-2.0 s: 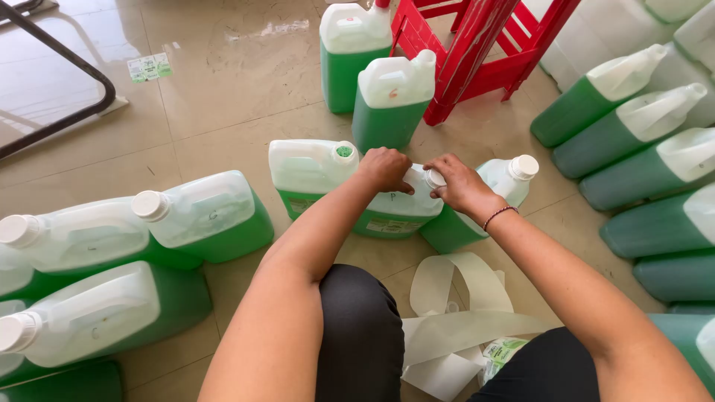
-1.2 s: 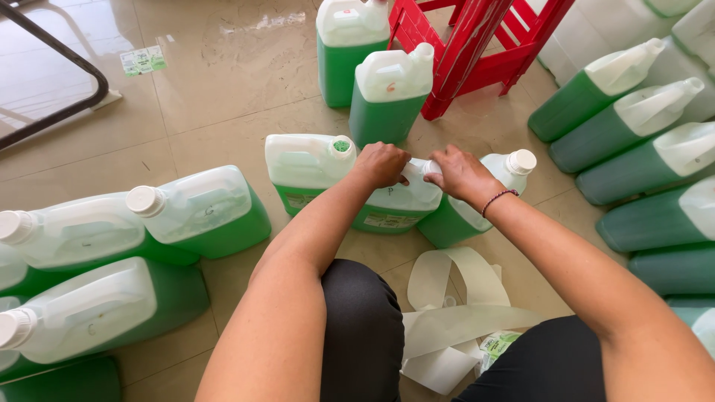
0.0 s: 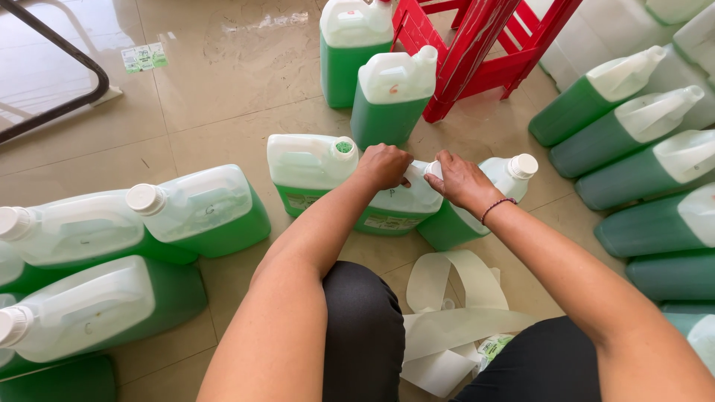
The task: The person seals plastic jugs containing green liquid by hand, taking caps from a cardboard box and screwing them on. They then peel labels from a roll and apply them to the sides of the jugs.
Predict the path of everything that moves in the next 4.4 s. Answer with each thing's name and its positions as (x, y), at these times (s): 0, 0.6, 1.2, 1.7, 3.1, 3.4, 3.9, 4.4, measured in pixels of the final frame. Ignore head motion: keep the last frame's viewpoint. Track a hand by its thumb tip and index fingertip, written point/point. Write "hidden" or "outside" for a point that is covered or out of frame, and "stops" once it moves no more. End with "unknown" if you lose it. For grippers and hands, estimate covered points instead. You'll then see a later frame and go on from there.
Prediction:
jug of green liquid marked P: (399, 204) (402, 208) (404, 213) stops
left hand: (406, 186)/(401, 171) (412, 195)/(404, 181) (416, 202)/(407, 187) (424, 206)/(408, 203) (428, 205)/(421, 218) (428, 206)/(422, 218) (425, 205)/(419, 218) (429, 203)/(416, 204)
right hand: (425, 178)/(440, 160) (426, 179)/(450, 162) (430, 183)/(445, 168) (420, 158)/(434, 154) (426, 182)/(435, 161) (422, 177)/(443, 160) (422, 173)/(434, 158) (420, 156)/(434, 156)

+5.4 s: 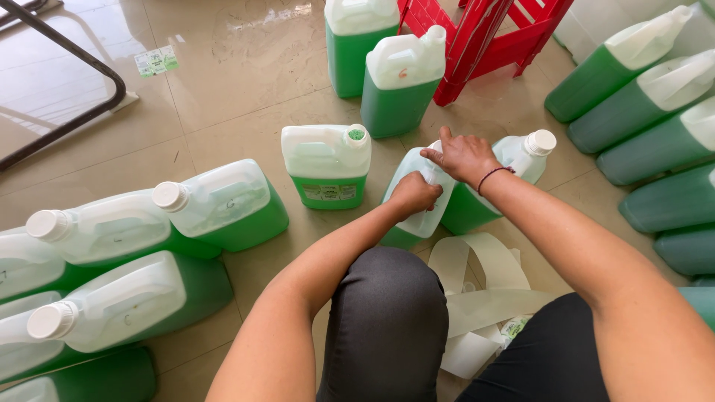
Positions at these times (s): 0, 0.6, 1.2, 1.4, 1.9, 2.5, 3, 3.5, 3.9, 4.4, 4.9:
left hand: (436, 190)/(431, 201) (436, 190)/(430, 203) (438, 189)/(432, 202) (439, 189)/(433, 202) (447, 186)/(427, 190) (446, 193)/(430, 193) (444, 189)/(432, 190) (445, 190)/(429, 190) (453, 194)/(427, 192) (451, 196)/(426, 192) (417, 181)/(410, 189)
right hand: (425, 153)/(450, 140) (427, 157)/(447, 143) (428, 157)/(440, 142) (427, 152)/(442, 137) (424, 138)/(440, 137) (426, 154)/(444, 136) (422, 144)/(436, 138) (426, 138)/(439, 138) (432, 136)/(445, 138) (434, 137)/(448, 139) (437, 170)/(452, 162)

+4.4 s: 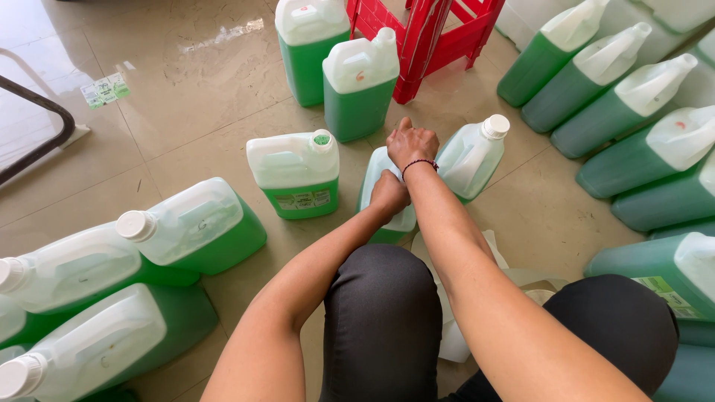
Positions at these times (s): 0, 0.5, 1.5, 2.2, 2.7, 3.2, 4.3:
jug of green liquid marked P: (388, 194) (373, 193) (249, 290) (244, 302) (254, 325) (194, 367) (135, 387)
white screw cap: hidden (392, 143) (191, 275) (178, 304) (172, 354) hidden hidden
left hand: (417, 185)/(395, 185) (385, 175)/(379, 184) (240, 285)/(243, 289) (207, 331)/(142, 317) (224, 360)/(212, 345) (154, 398)/(135, 389) outside/(92, 382)
right hand: (396, 132)/(409, 133) (400, 161)/(414, 154) (310, 181)/(314, 169) (244, 324)/(240, 296) (254, 364)/(233, 347) (177, 386)/(160, 374) (182, 240)/(180, 220)

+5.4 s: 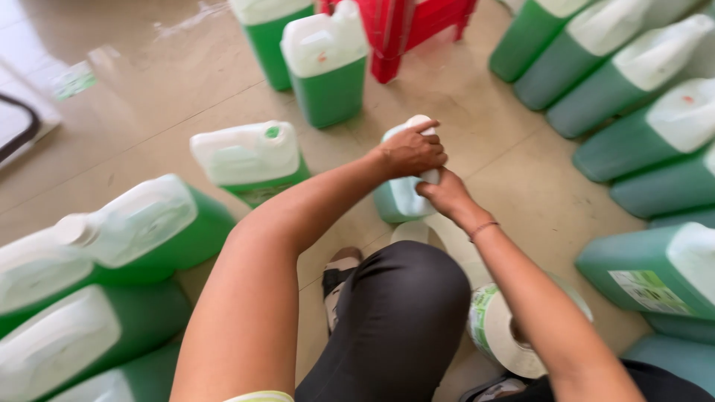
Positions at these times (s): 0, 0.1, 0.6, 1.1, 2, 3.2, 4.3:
capped jug of green liquid: (404, 179) (393, 186) (319, 233) (191, 291) (179, 262) hidden (213, 261)
labelled jug of green liquid: (655, 269) (655, 269) (655, 269) (655, 269) (655, 269) (679, 273) (515, 211)
left hand: (428, 164)/(431, 161) (417, 177)/(417, 173) (322, 231)/(323, 227) (178, 281)/(171, 271) (187, 257)/(183, 234) (678, 255)/(690, 243) (513, 201)/(516, 194)
right hand: (421, 188)/(421, 177) (415, 202)/(415, 194) (348, 237)/(345, 221) (208, 281)/(204, 270) (191, 278)/(179, 249) outside (557, 172)/(575, 181)

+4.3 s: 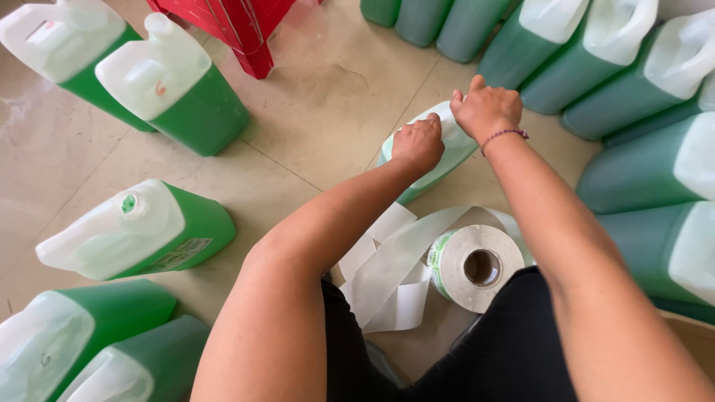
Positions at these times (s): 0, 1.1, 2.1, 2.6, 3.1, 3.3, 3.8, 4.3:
left hand: (429, 141)/(429, 132) (446, 147)/(433, 131) (443, 146)/(429, 137) (442, 149)/(429, 142) (443, 149)/(427, 140) (445, 150)/(428, 141) (439, 154)/(424, 143) (444, 150)/(427, 139)
right hand: (457, 93)/(479, 94) (452, 117)/(461, 93) (441, 89)/(463, 89) (444, 92)/(464, 89) (440, 107)/(455, 92) (442, 99)/(459, 86) (443, 95)/(459, 92) (439, 89)/(459, 87)

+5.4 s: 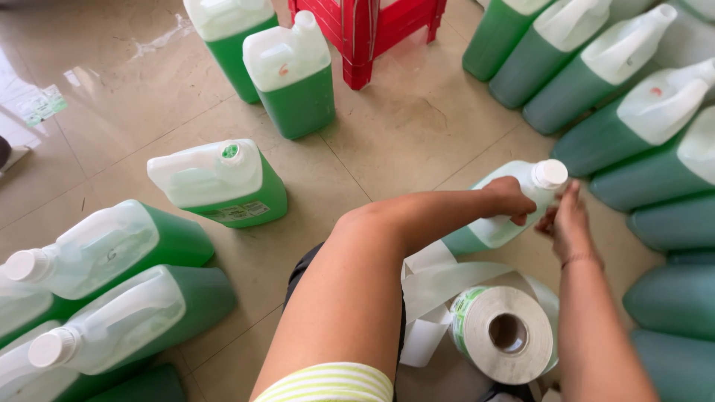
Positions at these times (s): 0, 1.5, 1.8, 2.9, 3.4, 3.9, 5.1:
labelled jug of green liquid: (499, 209) (128, 378) outside outside outside hidden hidden
white screw cap: (549, 174) (50, 345) outside outside outside hidden hidden
left hand: (529, 209)/(521, 215) (230, 262)/(234, 266) (155, 388)/(165, 401) outside outside (470, 241)/(474, 219) (551, 381)/(582, 390)
right hand: (575, 180)/(556, 192) (267, 164)/(285, 181) (141, 332)/(161, 316) (91, 322)/(108, 302) (340, 137)/(335, 133) (685, 252)/(672, 246) outside

